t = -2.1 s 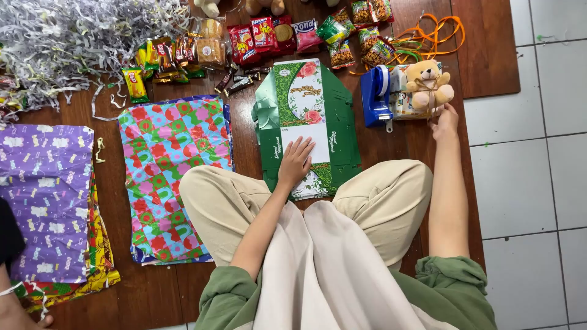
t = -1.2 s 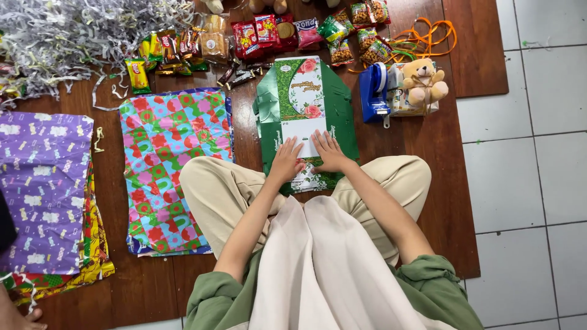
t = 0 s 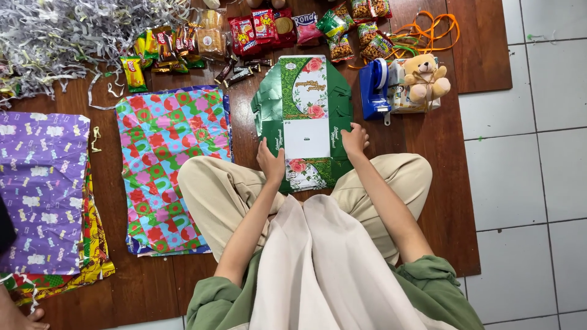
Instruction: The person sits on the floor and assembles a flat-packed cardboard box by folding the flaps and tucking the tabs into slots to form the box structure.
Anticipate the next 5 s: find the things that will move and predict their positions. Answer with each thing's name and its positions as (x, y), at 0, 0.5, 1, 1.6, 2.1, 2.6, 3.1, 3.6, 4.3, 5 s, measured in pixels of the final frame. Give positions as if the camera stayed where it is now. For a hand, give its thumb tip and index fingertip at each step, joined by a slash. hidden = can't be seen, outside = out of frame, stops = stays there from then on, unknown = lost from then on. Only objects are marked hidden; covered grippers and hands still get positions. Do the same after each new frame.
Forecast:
green floral flat-pack cardboard box: (305, 124) (305, 123) (305, 120) (303, 127) (323, 119) (303, 128) (301, 127) (304, 126) (310, 122) (309, 120)
left hand: (282, 150)/(265, 137) (280, 149)/(267, 137) (278, 148)/(266, 137) (283, 143)/(267, 120) (308, 133)/(296, 104) (274, 125)/(271, 122) (274, 137)/(253, 123) (277, 138)/(261, 118) (288, 139)/(266, 121) (286, 140)/(276, 122)
right hand: (342, 130)/(352, 124) (338, 130)/(342, 126) (334, 133)/(335, 125) (315, 129)/(311, 121) (328, 115)/(326, 110) (274, 155)/(280, 142) (344, 124)/(349, 117) (336, 125)/(345, 115) (350, 125)/(358, 117) (274, 106)/(280, 88)

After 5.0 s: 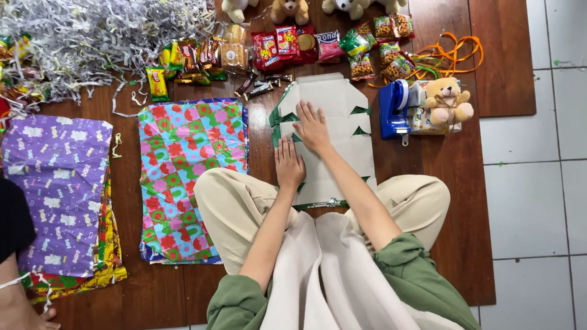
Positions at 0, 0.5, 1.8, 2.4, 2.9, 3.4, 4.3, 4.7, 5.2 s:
left hand: (301, 156)/(292, 138) (303, 156)/(293, 138) (302, 154)/(292, 134) (299, 154)/(288, 134) (321, 206)/(316, 172) (304, 182)/(306, 178) (299, 162)/(292, 157) (328, 170)/(323, 150) (315, 170)/(300, 146)
right hand: (291, 123)/(297, 104) (300, 111)/(295, 97) (294, 115)/(296, 96) (309, 173)/(314, 148) (322, 203)/(315, 160) (355, 175)/(354, 170) (326, 158)/(340, 135) (322, 184)/(337, 137) (316, 172)/(338, 137)

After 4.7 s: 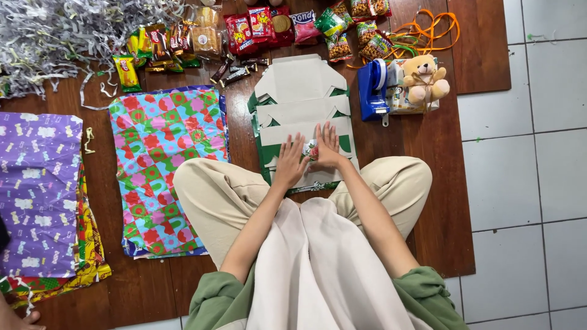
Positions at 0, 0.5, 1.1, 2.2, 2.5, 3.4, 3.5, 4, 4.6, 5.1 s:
left hand: (311, 155)/(304, 136) (299, 157)/(282, 134) (300, 161)/(284, 130) (298, 161)/(282, 130) (293, 154)/(280, 131) (301, 163)/(302, 146) (319, 169)/(318, 153) (317, 169)/(320, 160) (291, 172)/(289, 166) (282, 142)/(272, 130)
right hand: (307, 170)/(319, 122) (299, 158)/(320, 122) (299, 162)/(318, 122) (325, 158)/(335, 121) (281, 163)/(282, 143) (319, 178)/(323, 135) (322, 177)/(321, 135) (320, 180)/(322, 134) (320, 182)/(323, 135) (315, 175)/(322, 134)

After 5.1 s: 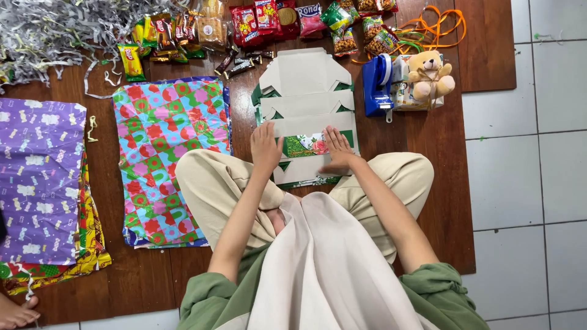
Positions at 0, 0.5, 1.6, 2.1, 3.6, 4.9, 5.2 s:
left hand: (283, 137)/(273, 124) (298, 145)/(293, 126) (295, 145)/(292, 127) (303, 158)/(291, 124) (294, 159)/(282, 123) (308, 158)/(282, 131) (306, 159)/(273, 128)
right hand: (316, 171)/(324, 130) (303, 143)/(309, 126) (311, 140)/(318, 122) (303, 159)/(317, 120) (324, 155)/(329, 120) (306, 158)/(329, 118) (306, 159)/(329, 118)

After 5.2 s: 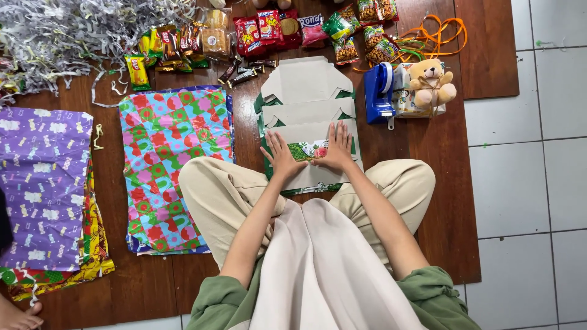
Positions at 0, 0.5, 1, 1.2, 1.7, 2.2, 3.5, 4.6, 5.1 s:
green floral flat-pack cardboard box: (309, 122) (309, 122) (309, 121) (310, 122) (310, 123) (311, 122) (312, 117) (318, 113) (313, 110)
left hand: (309, 163)/(277, 132) (298, 164)/(266, 132) (296, 164)/(270, 131) (290, 162)/(270, 132) (304, 169)/(299, 146) (303, 160)/(298, 141) (305, 161)/(308, 164) (309, 158)/(312, 169) (308, 161)/(318, 149)
right hand: (309, 163)/(333, 122) (323, 162)/(332, 122) (328, 159)/(338, 120) (338, 156)/(337, 124) (297, 156)/(300, 133) (301, 154)/(301, 136) (375, 144)/(374, 143) (356, 140)/(354, 140) (354, 152)/(353, 152)

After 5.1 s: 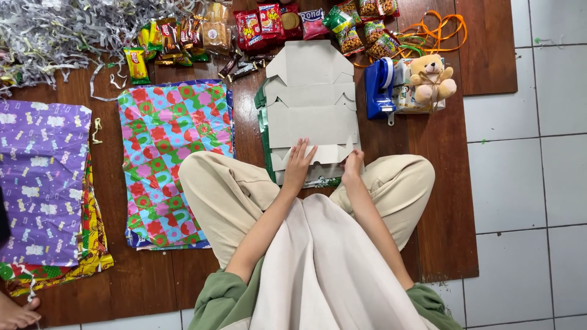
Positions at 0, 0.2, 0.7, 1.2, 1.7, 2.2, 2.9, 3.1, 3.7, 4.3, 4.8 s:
left hand: (307, 157)/(317, 145) (306, 158)/(315, 145) (324, 160)/(313, 147) (319, 158)/(324, 143) stops
right hand: (353, 148)/(352, 148) (343, 152)/(341, 152) (330, 159)/(331, 159) (337, 145)/(339, 147) (336, 147)/(340, 149) (334, 150)/(339, 152) (333, 154)/(338, 158) (333, 157)/(338, 159) (340, 160)/(335, 146) (337, 170)/(334, 152) (340, 171)/(334, 161)

